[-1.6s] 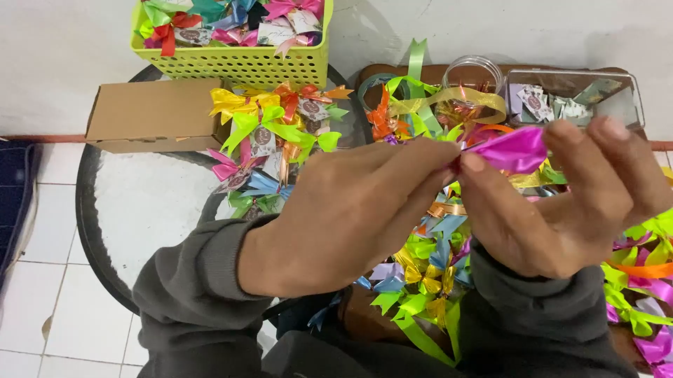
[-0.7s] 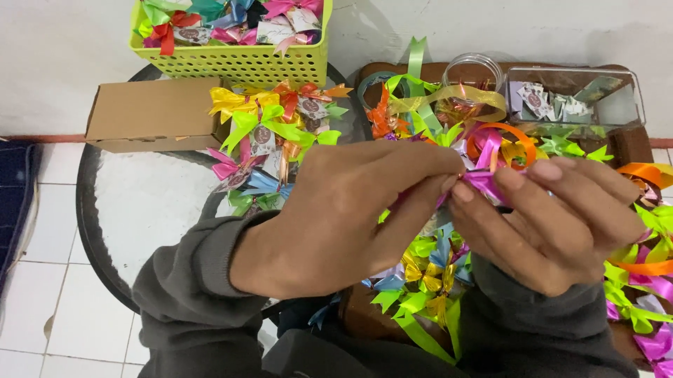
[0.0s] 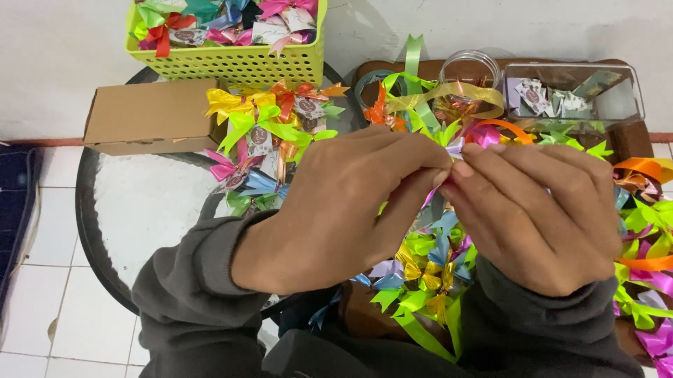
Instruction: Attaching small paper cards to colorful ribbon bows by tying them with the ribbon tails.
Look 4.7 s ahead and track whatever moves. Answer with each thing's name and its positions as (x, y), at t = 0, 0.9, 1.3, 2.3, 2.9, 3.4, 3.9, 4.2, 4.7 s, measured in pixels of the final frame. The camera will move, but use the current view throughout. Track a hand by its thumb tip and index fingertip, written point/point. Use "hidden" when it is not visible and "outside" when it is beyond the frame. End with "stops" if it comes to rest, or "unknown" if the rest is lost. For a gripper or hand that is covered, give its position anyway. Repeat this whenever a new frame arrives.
magenta ribbon bow with tag: (440, 183) (422, 198) (434, 187) (444, 166) (325, 94) (265, 131) (254, 132) stops
left hand: (444, 172)/(450, 168) (443, 176)/(452, 188) (446, 172)/(458, 171) (439, 162)/(431, 162) (328, 94)/(324, 105) (269, 116)/(267, 132) (318, 178)/(322, 189) (395, 311)/(393, 305) (394, 322)/(391, 311)
right hand: (433, 176)/(454, 168) (446, 186)/(451, 187) (451, 196)/(470, 172) (440, 185)/(464, 143) (493, 181)/(573, 72) unknown

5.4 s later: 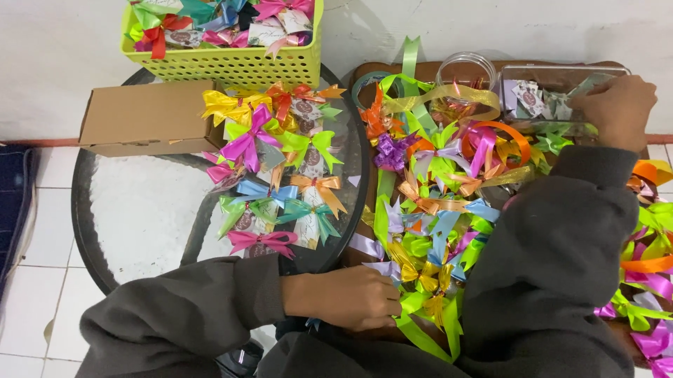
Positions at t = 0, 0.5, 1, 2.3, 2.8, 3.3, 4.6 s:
light blue ribbon bow: (446, 223) (446, 223) (446, 223) (446, 223) (446, 223) (446, 223) (498, 175)
small grey-green paper card: hidden hidden (598, 101) (421, 222) (384, 230) (393, 251) (388, 242)
left hand: (392, 326)/(389, 316) (392, 324)/(389, 313) (392, 325)/(389, 314) (367, 224)/(397, 212) (382, 239)/(365, 242) (392, 259)/(376, 258) (390, 250)/(386, 248)
right hand: (572, 96)/(588, 104) (586, 101)/(593, 100) (613, 91)/(610, 83) (450, 212)/(444, 209) (439, 196)/(445, 169) (462, 220)/(456, 201) (507, 187)/(512, 159)

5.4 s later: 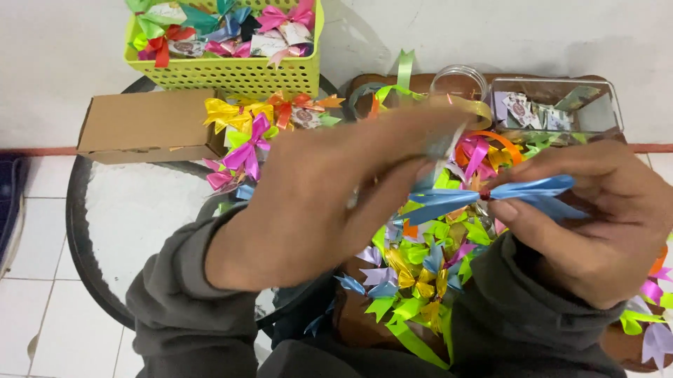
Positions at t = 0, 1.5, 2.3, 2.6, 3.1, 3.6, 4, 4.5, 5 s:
light blue ribbon bow: (489, 196) (497, 202) (502, 208) (498, 206) (495, 210) (502, 206) (504, 196) (500, 187) (499, 187)
small grey-green paper card: (440, 158) (459, 161) (485, 189) (486, 187) (487, 192) (496, 189) (498, 180) (513, 199) (525, 196)
left hand: (421, 160)/(447, 138) (467, 205)/(472, 195) (450, 219)/(480, 180) (447, 222)/(479, 181) (446, 222)/(480, 179) (451, 225)/(494, 173) (456, 208)/(510, 166) (476, 225)/(503, 161) (466, 188)/(487, 170)
right hand: (496, 198)/(530, 170) (489, 236)/(519, 183) (496, 217)/(507, 216) (491, 216)/(500, 211) (491, 217)/(500, 218) (490, 213)/(495, 210) (488, 203)/(491, 197) (487, 196)/(532, 166) (492, 196)/(494, 187)

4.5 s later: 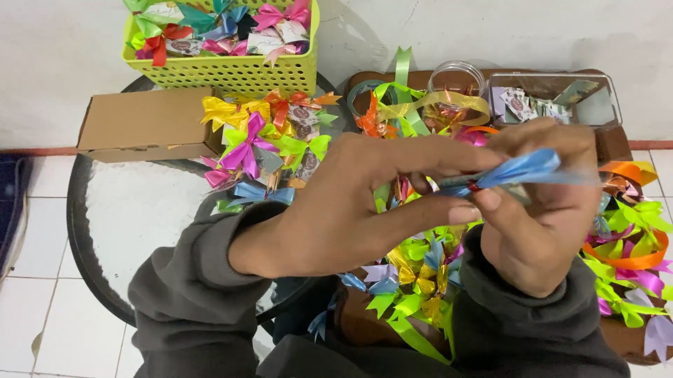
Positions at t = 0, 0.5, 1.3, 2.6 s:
light blue ribbon bow: (492, 178) (491, 179) (488, 174) (506, 155)
small grey-green paper card: (507, 191) (518, 188) (510, 195) (494, 202)
left hand: (469, 217)/(495, 152) (457, 180)/(478, 162) (451, 181)/(465, 165) (499, 163)/(469, 151)
right hand: (482, 189)/(527, 158) (487, 189)/(490, 181) (464, 185)/(472, 182) (503, 186)/(500, 154)

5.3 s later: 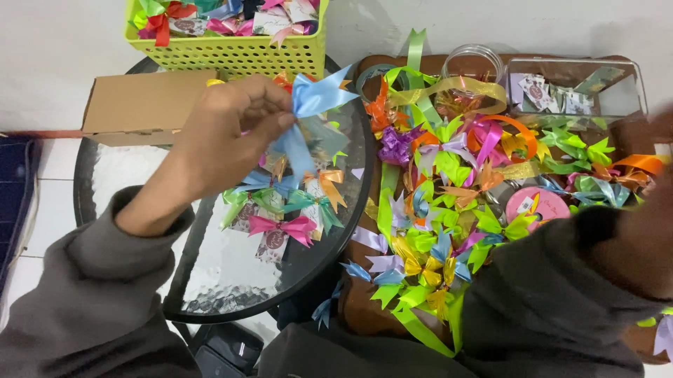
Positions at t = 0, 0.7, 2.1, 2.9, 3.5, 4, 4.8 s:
light blue ribbon bow: (302, 113) (395, 131) (452, 137) (482, 157) (473, 150) stops
small grey-green paper card: (324, 139) (426, 158) (483, 154) (477, 121) (500, 179) (475, 177) (443, 175)
left hand: (291, 119)/(296, 120) (387, 152)/(383, 143) (432, 169)/(439, 135) (446, 168)/(458, 138) (433, 169)/(452, 143) (424, 163)/(440, 126) (432, 160)/(432, 130)
right hand: (633, 116)/(589, 128) (409, 163)/(413, 147) (452, 149)/(455, 140) (499, 141)/(529, 108) (479, 177)/(484, 147) (465, 150)/(510, 126) (460, 167)/(459, 143)

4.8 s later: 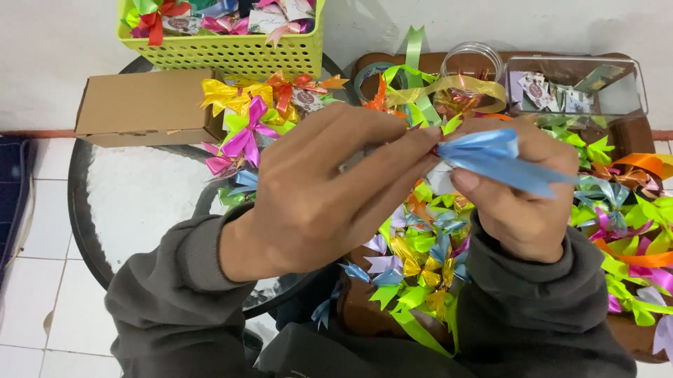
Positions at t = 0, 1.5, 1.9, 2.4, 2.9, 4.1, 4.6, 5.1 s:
light blue ribbon bow: (468, 152) (465, 133) (496, 129) (486, 145) (465, 143) (285, 148) (294, 149) (271, 156)
small grey-green paper card: (442, 178) (462, 172) (486, 178) (479, 179) (444, 183) (285, 166) (287, 171) (283, 172)
left hand: (430, 164)/(431, 134) (436, 161)/(429, 147) (471, 163)/(465, 138) (446, 184)/(458, 156) (428, 162)/(426, 145) (279, 139)/(273, 145) (279, 129)/(277, 141) (392, 320)/(388, 314)
right hand: (459, 169)/(458, 144) (456, 143)/(454, 137) (482, 141)/(479, 147) (473, 160)/(469, 151) (451, 173)/(448, 152) unknown

